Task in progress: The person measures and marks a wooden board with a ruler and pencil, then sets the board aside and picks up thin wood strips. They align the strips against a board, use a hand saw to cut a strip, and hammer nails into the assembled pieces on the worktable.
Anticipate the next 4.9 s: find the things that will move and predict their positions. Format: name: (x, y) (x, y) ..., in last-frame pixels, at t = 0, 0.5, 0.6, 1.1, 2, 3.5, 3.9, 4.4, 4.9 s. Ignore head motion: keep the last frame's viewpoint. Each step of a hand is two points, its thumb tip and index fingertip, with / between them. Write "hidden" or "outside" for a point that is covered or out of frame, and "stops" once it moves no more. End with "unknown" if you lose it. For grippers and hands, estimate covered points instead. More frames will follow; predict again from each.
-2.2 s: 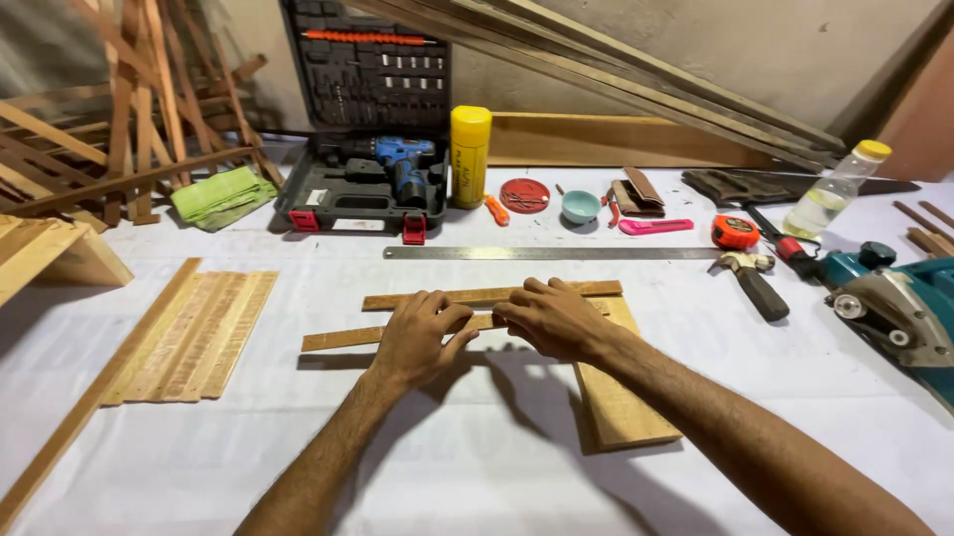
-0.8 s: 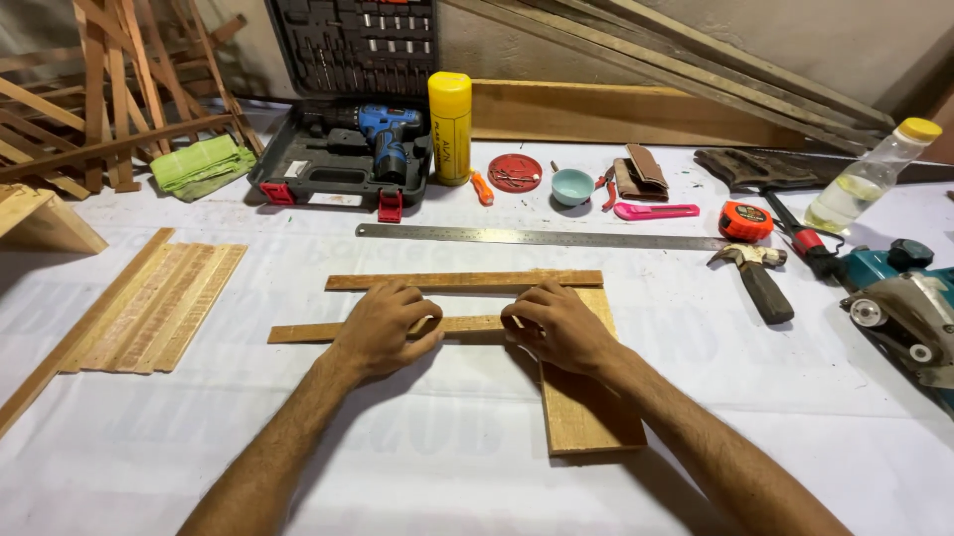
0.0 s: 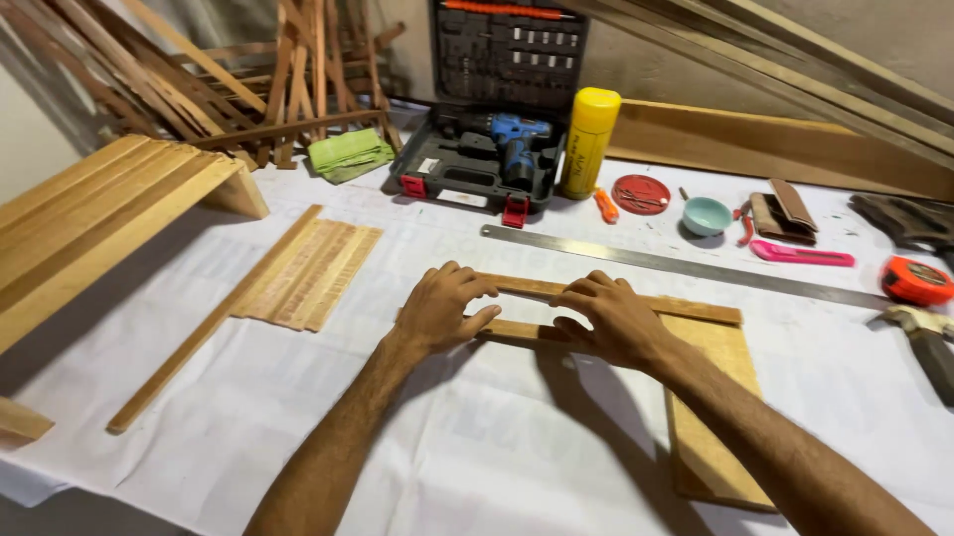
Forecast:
long thin brown wood strip: (574, 293) (574, 293) (574, 293) (574, 293) (574, 293) (574, 293) (608, 281) (587, 306) (587, 303)
short pale wood slat: (343, 278) (343, 278) (343, 278) (336, 262) (406, 268) (752, 382) (747, 394) (752, 387) (750, 386)
left hand: (495, 311)/(490, 300) (348, 279)/(342, 274) (335, 286)/(329, 276) (340, 288)/(332, 272) (397, 284)/(391, 267) (746, 304)/(746, 292) (744, 320)/(741, 304) (714, 317)/(717, 303) (724, 311)/(723, 302)
right hand: (557, 325)/(555, 307) (389, 284)/(379, 271) (378, 276)/(358, 268) (367, 272)/(350, 260) (429, 263)/(432, 253) (746, 356)/(763, 342) (749, 324)/(755, 320) (756, 328)/(754, 318) (751, 325)/(745, 311)

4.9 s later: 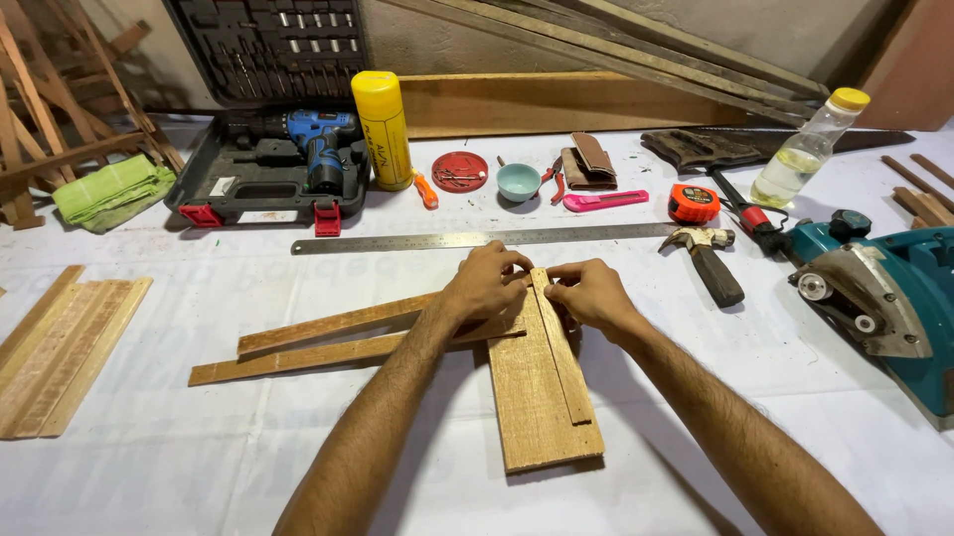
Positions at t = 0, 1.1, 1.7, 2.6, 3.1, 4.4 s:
short pale wood slat: (560, 345) (562, 347) (562, 351) (560, 350) (560, 352) (538, 315)
left hand: (526, 281)/(527, 271) (542, 283)/(545, 270) (534, 286)/(545, 278) (520, 281)/(545, 279) (527, 282)/(538, 274) (454, 202)/(453, 201)
right hand: (549, 290)/(545, 276) (548, 289)/(545, 282) (550, 293)/(549, 284) (546, 291)/(545, 287) (546, 289)/(544, 282) (493, 197)/(494, 192)

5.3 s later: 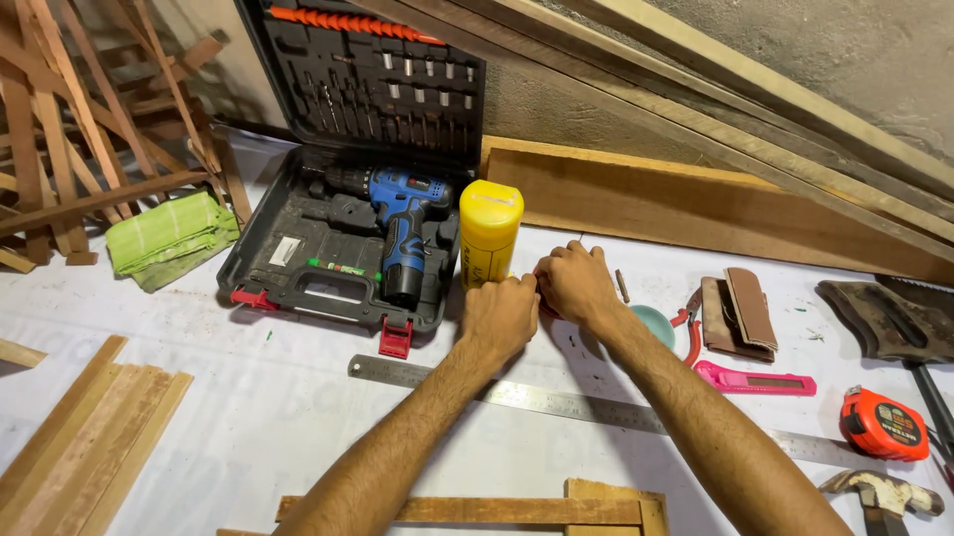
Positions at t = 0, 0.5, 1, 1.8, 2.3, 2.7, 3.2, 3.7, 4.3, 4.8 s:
short pale wood slat: (653, 520) (653, 520) (653, 520) (653, 520) (653, 520) (653, 520) (653, 520) (653, 520) outside outside
claw hammer with black handle: (882, 514) (882, 514) (882, 514) (882, 514) (872, 515) (887, 530) (878, 518) (882, 510) (701, 426) (685, 419)
left hand: (537, 298)/(524, 293) (545, 303)/(541, 285) (640, 426)/(635, 410) outside outside outside outside (777, 535)/(777, 521) (666, 490)/(661, 474) (654, 488)/(652, 473)
right hand: (543, 282)/(542, 279) (556, 301)/(562, 288) (643, 397)/(643, 392) outside outside outside outside outside (679, 497)/(690, 499) (666, 492)/(677, 484)

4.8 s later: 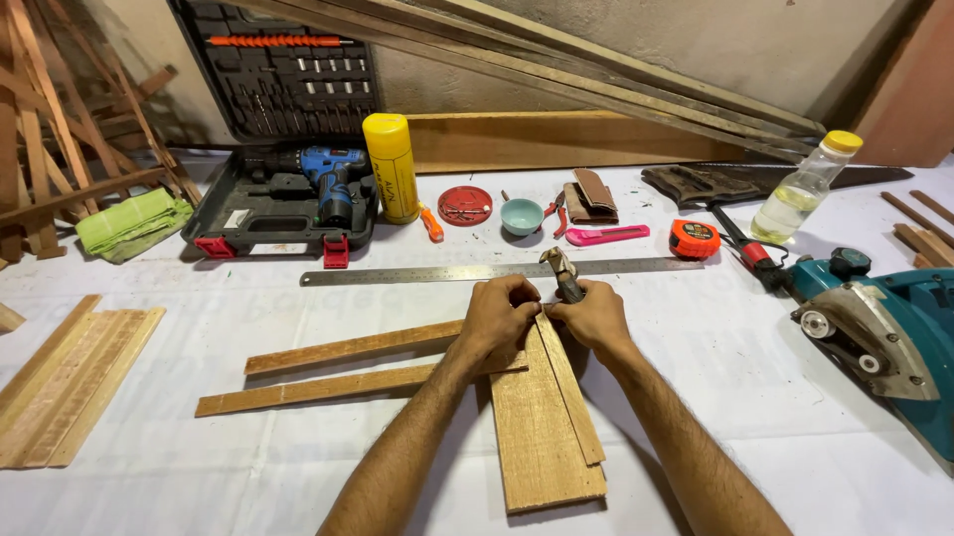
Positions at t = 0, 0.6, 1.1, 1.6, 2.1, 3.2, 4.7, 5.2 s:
claw hammer with black handle: (568, 284) (572, 288) (571, 288) (589, 285) (576, 295) (573, 296) (582, 303) (577, 308)
right hand: (550, 311)/(558, 307) (550, 313)/(558, 311) (550, 311)/(556, 311) (571, 299)/(575, 305) (564, 301)/(581, 317) (560, 307)/(578, 318) (562, 311)/(569, 323) (556, 328)/(570, 318)

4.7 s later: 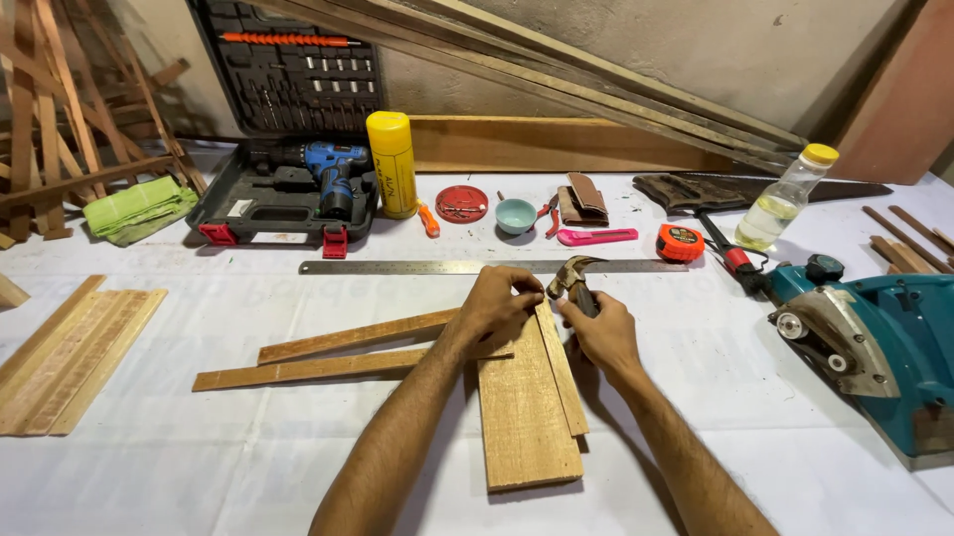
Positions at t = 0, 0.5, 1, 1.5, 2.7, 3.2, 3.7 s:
long thin brown wood strip: (395, 328) (398, 321) (401, 313) (401, 316) (413, 299) (409, 302) (410, 306)
left hand: (540, 296)/(542, 289) (543, 300)/(547, 288) (541, 296)/(545, 289) (546, 294)/(552, 286) (553, 318)/(538, 293) (544, 315)/(536, 297) (545, 316)/(537, 298)
right hand: (561, 302)/(568, 314) (555, 319)/(569, 310) (555, 313)/(571, 303) (560, 312)/(570, 306) (557, 314)/(568, 308) (568, 293)/(577, 286) (567, 295)/(580, 290)

